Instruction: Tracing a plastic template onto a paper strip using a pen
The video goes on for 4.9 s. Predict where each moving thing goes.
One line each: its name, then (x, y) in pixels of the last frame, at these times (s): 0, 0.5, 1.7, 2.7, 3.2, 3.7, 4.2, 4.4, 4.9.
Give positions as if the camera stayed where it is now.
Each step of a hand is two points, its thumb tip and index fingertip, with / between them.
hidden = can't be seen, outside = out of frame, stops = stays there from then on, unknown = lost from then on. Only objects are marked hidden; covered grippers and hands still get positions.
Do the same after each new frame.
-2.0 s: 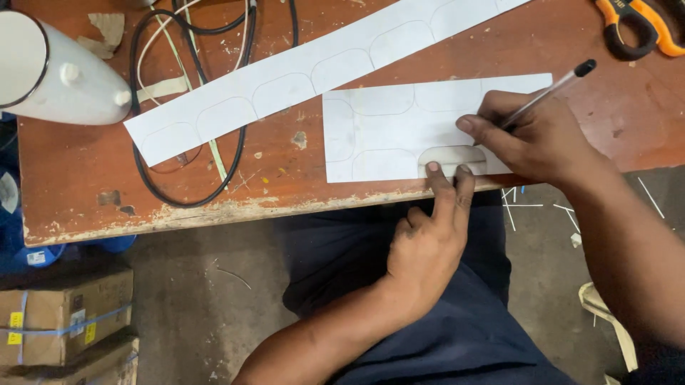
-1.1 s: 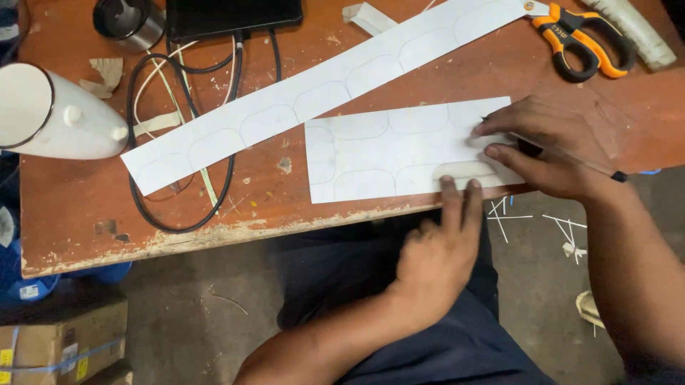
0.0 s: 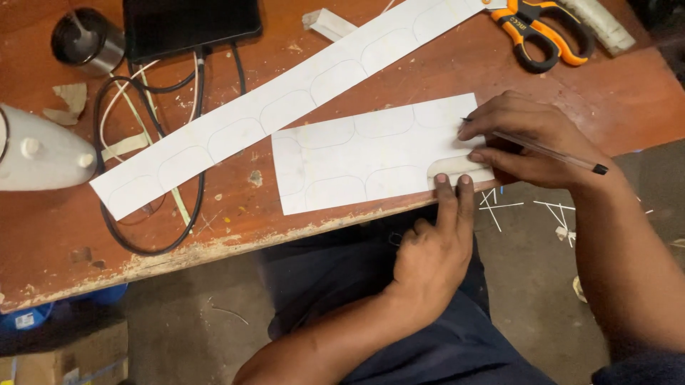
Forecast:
clear ballpoint pen with black ends: (535, 145) (538, 144) (463, 117) (491, 116) (545, 125) (630, 101) (541, 155) (516, 163) (513, 163)
small rounded translucent plastic template: (459, 171) (460, 171) (453, 178) (456, 170) (460, 169) (453, 174) (365, 189) (364, 185) (345, 163)
left hand: (448, 220)/(464, 179) (453, 219)/(468, 177) (448, 214)/(459, 184) (444, 212)/(465, 177) (446, 212)/(469, 175) (432, 226)/(457, 183) (376, 247)/(369, 198) (378, 242)/(366, 193) (359, 227)/(348, 170)
right hand: (474, 158)/(462, 134) (475, 155)/(465, 132) (420, 166)/(439, 171) (446, 148)/(453, 150) (485, 155)/(496, 163) (555, 101)/(551, 112) (485, 140)/(480, 116) (467, 155)/(462, 128) (466, 152)/(461, 129)

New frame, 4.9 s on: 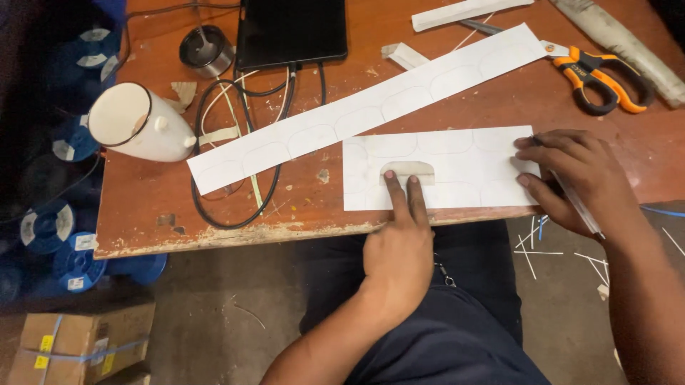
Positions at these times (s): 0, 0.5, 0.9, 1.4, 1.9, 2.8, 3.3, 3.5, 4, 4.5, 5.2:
clear ballpoint pen with black ends: (568, 191) (567, 191) (547, 146) (391, 132) (389, 135) (412, 118) (453, 120) (459, 127) (476, 122) (463, 128) (506, 114)
left hand: (410, 233)/(410, 179) (403, 226)/(407, 176) (404, 220)/(407, 177) (405, 212)/(404, 176) (402, 212)/(401, 176) (404, 210)/(403, 176) (404, 213)/(405, 177) (402, 214)/(405, 177) (406, 212)/(411, 173) (408, 213)/(418, 167) (405, 238)/(421, 169)
right hand: (522, 177)/(519, 155) (523, 180)/(519, 154) (490, 147)/(493, 137) (358, 159)/(376, 170) (356, 162)/(378, 175) (381, 135)/(395, 149) (415, 134)/(434, 153) (421, 143)/(440, 161) (428, 135)/(443, 158) (423, 136)/(442, 157) (456, 122)/(461, 138)

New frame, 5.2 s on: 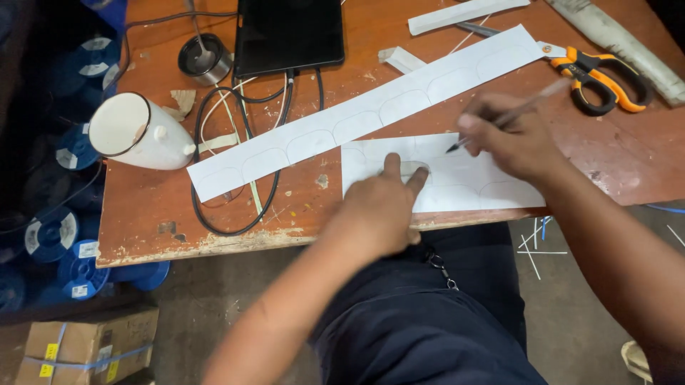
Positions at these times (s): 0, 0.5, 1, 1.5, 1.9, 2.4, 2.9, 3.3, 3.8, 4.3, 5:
clear ballpoint pen with black ends: (507, 115) (469, 217) (435, 206) (471, 190) (491, 182) (544, 156) (523, 152) stops
small rounded translucent plastic template: (407, 171) hidden hidden hidden hidden hidden (460, 172) (459, 167) stops
left hand: (408, 241)/(423, 172) (391, 184)/(415, 181) (395, 181)/(398, 182) (386, 194)/(393, 187) (381, 194)/(395, 189) (397, 194)/(415, 185) (482, 216)/(477, 165) (481, 213)/(478, 163) (482, 207)/(478, 161) (475, 208)/(480, 161) (476, 209)/(480, 160)
right hand: (457, 125)/(463, 140) (433, 216)/(429, 208) (403, 201)/(403, 196) (435, 190)/(434, 186) (455, 185)/(454, 184) (497, 160)/(496, 154) (488, 153)/(481, 143) (482, 152)/(481, 139) (482, 149)/(484, 136) stops

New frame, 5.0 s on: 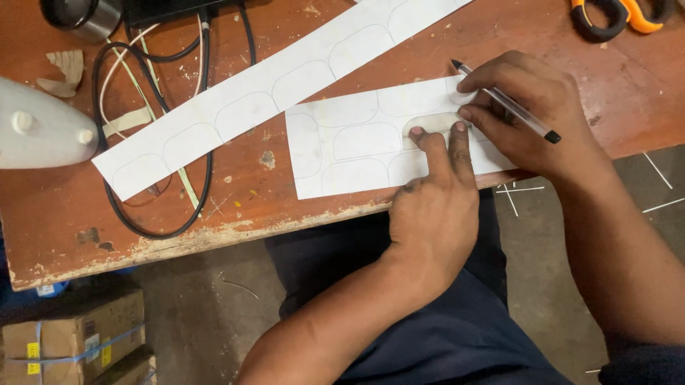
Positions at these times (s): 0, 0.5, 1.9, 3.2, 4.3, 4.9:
clear ballpoint pen with black ends: (506, 102) (532, 84) (425, 70) (528, 63) (499, 192) (489, 186)
small rounded translucent plastic template: (435, 129) (435, 130) (425, 141) (439, 130) (455, 133) (456, 132)
left hand: (452, 181)/(455, 121) (452, 180)/(455, 122) (459, 181)/(447, 170) (444, 182)/(454, 125) (418, 166)/(439, 149) (426, 171)/(426, 150)
right hand: (462, 104)/(463, 89) (481, 84)/(472, 83) (394, 82)/(404, 115) (491, 60)/(487, 102) (456, 179)/(449, 170) (442, 173)/(439, 169)

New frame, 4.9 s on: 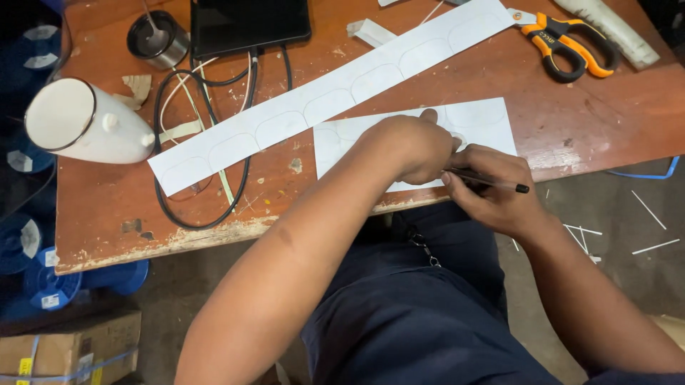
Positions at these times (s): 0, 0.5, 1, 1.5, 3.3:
clear ballpoint pen with black ends: (482, 179) (506, 165) (536, 153) (591, 136) hidden
small rounded translucent plastic template: (455, 141) (456, 143) (455, 141) (437, 143) (362, 246)
left hand: (430, 171)/(430, 157) (411, 166)/(433, 158) (400, 158)/(461, 143) (421, 166)/(453, 141) (342, 245)/(337, 231)
right hand: (444, 168)/(441, 166) (472, 165)/(469, 160) (505, 154)/(502, 154) (557, 130)/(552, 120) (367, 202)/(361, 182)

